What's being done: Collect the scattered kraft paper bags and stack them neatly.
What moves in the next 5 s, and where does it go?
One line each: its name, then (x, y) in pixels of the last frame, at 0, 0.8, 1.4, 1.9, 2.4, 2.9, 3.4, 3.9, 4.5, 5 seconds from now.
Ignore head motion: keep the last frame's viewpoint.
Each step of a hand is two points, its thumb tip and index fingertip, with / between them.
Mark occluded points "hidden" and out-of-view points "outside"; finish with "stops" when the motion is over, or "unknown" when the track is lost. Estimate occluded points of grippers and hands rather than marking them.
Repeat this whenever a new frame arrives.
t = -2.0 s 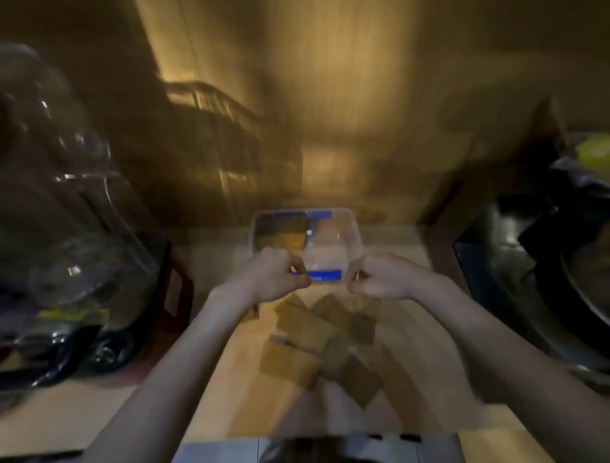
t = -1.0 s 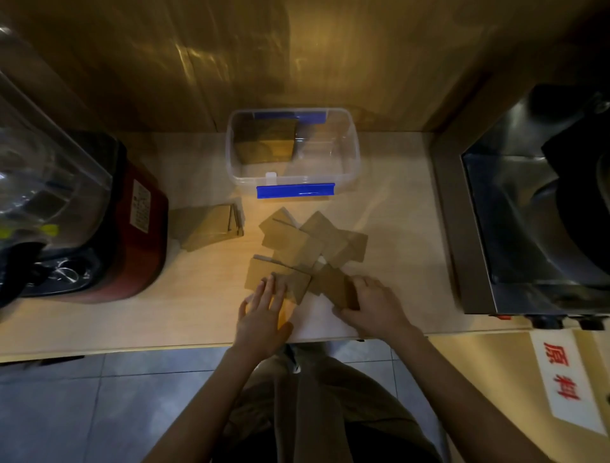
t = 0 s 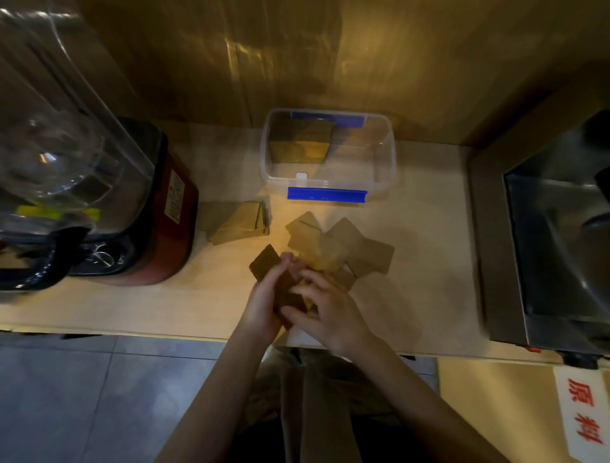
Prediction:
kraft paper bag bundle: (275, 280) (251, 308) (254, 317) (277, 285) (307, 290) (293, 288) (299, 285) (288, 272) (265, 286) (274, 284)
flat kraft paper bag: (300, 280) (300, 280) (297, 281) (290, 268) hidden hidden hidden hidden hidden hidden
flat kraft paper bag: (348, 241) (348, 241) (348, 241) (348, 241) (348, 241) (349, 243) (346, 230) (291, 275) hidden hidden
flat kraft paper bag: (303, 223) (303, 223) (303, 223) (303, 223) (303, 223) (303, 223) (303, 223) (303, 223) (308, 237) (320, 261)
left hand: (290, 261)/(300, 255) (255, 280)/(268, 281) (262, 289)/(271, 289) (290, 262)/(308, 260) (313, 261)/(322, 265) (298, 262)/(307, 264) (292, 252)/(310, 257) (285, 251)/(305, 255) (267, 259)/(276, 261) (277, 257)/(286, 260)
right hand: (284, 304)/(285, 288) (320, 275)/(324, 247) (309, 305)/(311, 279) (292, 306)/(302, 275) (326, 280)/(322, 282) (354, 269)/(363, 249) (346, 263)/(362, 240) (291, 304)/(294, 286) (304, 274)/(314, 244) (325, 298)/(330, 268)

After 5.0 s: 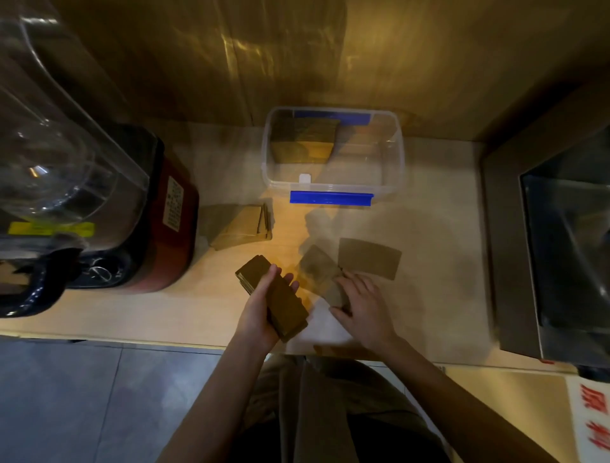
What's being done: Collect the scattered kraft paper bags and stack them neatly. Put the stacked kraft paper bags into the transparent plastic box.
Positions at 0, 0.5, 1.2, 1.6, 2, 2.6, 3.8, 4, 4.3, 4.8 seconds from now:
kraft paper bag bundle: (275, 299) (290, 298) (310, 299) (312, 297) (322, 284) (322, 271) (336, 268) (336, 268) (327, 270) (260, 235)
flat kraft paper bag: (323, 273) (332, 281) (364, 246) (367, 252) (341, 262) hidden hidden hidden hidden hidden
flat kraft paper bag: (369, 258) (369, 258) (368, 257) (369, 258) (345, 263) hidden hidden hidden hidden hidden
left hand: (279, 267)/(289, 270) (294, 266)/(305, 271) (311, 267)/(322, 271) (308, 265)/(325, 269) (314, 259)/(344, 258) (337, 269)/(342, 256) (316, 276)/(305, 245) (312, 271)/(302, 245) (304, 272)/(300, 258) (236, 237)/(233, 246)
right hand: (329, 307)/(335, 275) (337, 310)/(341, 273) (374, 281)/(381, 251) (365, 283)/(383, 254) (334, 297)/(347, 267) (339, 297)/(327, 290) (355, 279)/(370, 253) (358, 277)/(369, 255) (353, 277)/(358, 258) (285, 234)/(289, 228)

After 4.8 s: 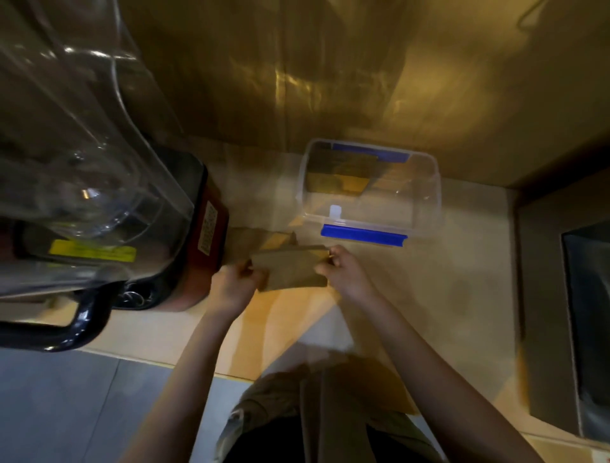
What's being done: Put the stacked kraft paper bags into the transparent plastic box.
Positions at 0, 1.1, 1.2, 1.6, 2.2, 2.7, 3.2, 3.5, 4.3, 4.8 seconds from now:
kraft paper bag bundle: (290, 267) (270, 256) (271, 258) (297, 279) (358, 302) (354, 302) (352, 304) (355, 293) (353, 187) (343, 190)
small stack of kraft paper bags: (264, 242) (266, 245) (269, 248) (297, 270) hidden hidden hidden hidden hidden hidden
left hand: (266, 268)/(261, 275) (254, 263)/(230, 256) (256, 268)/(232, 259) (288, 297)/(266, 273) (342, 312)/(329, 271) (336, 314)/(322, 271) (326, 311)/(319, 271) (326, 297)/(328, 268) (327, 198)/(330, 171) (305, 200)/(310, 177)
right hand: (314, 268)/(320, 265) (286, 253)/(282, 249) (288, 257)/(285, 252) (309, 292)/(319, 265) (367, 322)/(388, 286) (366, 321)/(395, 289) (370, 322)/(375, 296) (371, 313)/(377, 289) (371, 206)/(379, 182) (357, 201)/(359, 188)

